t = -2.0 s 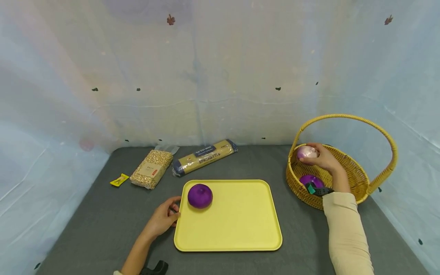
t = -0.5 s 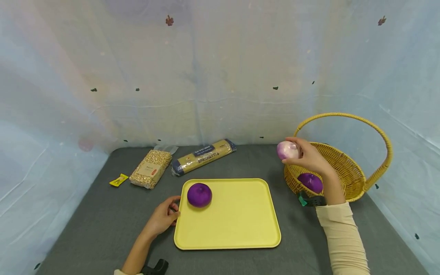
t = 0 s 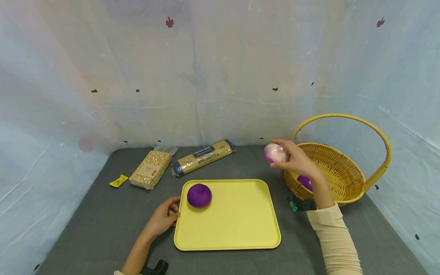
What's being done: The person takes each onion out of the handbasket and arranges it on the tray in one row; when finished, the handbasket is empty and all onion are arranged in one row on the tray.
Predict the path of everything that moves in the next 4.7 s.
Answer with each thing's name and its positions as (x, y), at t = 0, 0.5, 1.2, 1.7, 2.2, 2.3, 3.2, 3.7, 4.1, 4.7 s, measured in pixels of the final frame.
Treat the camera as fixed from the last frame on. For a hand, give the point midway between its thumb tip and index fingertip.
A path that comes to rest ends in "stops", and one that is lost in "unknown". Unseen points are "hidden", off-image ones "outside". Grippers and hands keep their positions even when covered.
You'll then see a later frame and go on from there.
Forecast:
pale purple and white onion: (276, 154) (265, 160) (258, 164) (254, 166) (250, 170) (249, 170) (246, 175) (244, 176) (243, 178) (240, 181)
right hand: (270, 154) (259, 160) (251, 164) (247, 167) (243, 171) (243, 172) (240, 176) (237, 177) (236, 179) (233, 182)

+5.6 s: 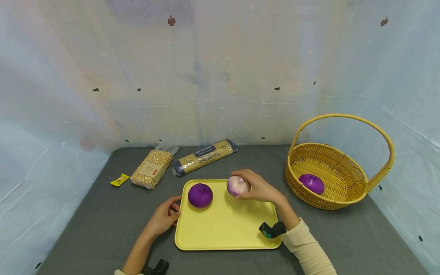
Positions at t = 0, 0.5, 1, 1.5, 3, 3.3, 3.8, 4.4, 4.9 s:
pale purple and white onion: (238, 186) (236, 189) (235, 191) (234, 192) (233, 194) stops
right hand: (231, 187) (230, 190) (229, 192) (228, 193) (226, 196) stops

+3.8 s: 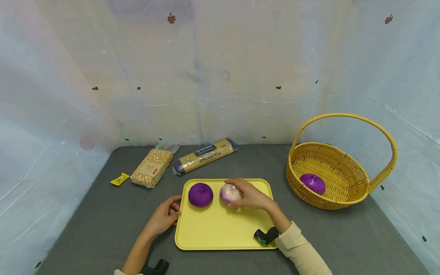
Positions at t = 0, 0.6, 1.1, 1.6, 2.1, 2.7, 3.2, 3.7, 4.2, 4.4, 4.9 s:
right hand: (224, 195) (225, 193) (225, 193) (226, 191) (228, 188) (232, 182) (239, 177) (251, 170) (263, 165) (268, 163) (279, 158)

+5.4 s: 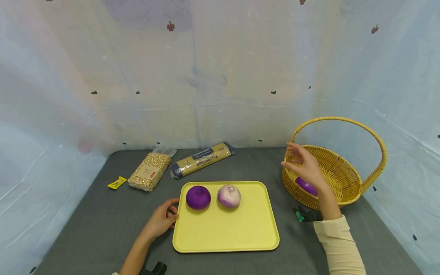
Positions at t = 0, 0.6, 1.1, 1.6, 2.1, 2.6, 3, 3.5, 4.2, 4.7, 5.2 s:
right hand: (283, 154) (295, 149) (300, 149) (304, 153) (305, 157) (301, 165) (297, 171) (295, 175) stops

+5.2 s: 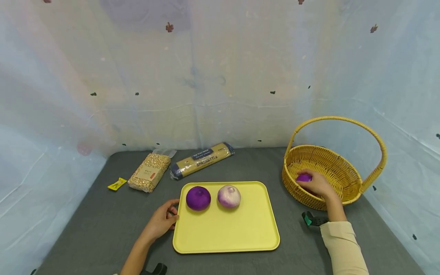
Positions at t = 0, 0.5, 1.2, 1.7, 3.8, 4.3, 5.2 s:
dark purple onion: (307, 182) (306, 177) (296, 167) (286, 164) (259, 187) (257, 193) (256, 195)
right hand: (295, 178) (296, 170) (286, 160) (274, 159) (246, 184) (243, 191) (242, 194)

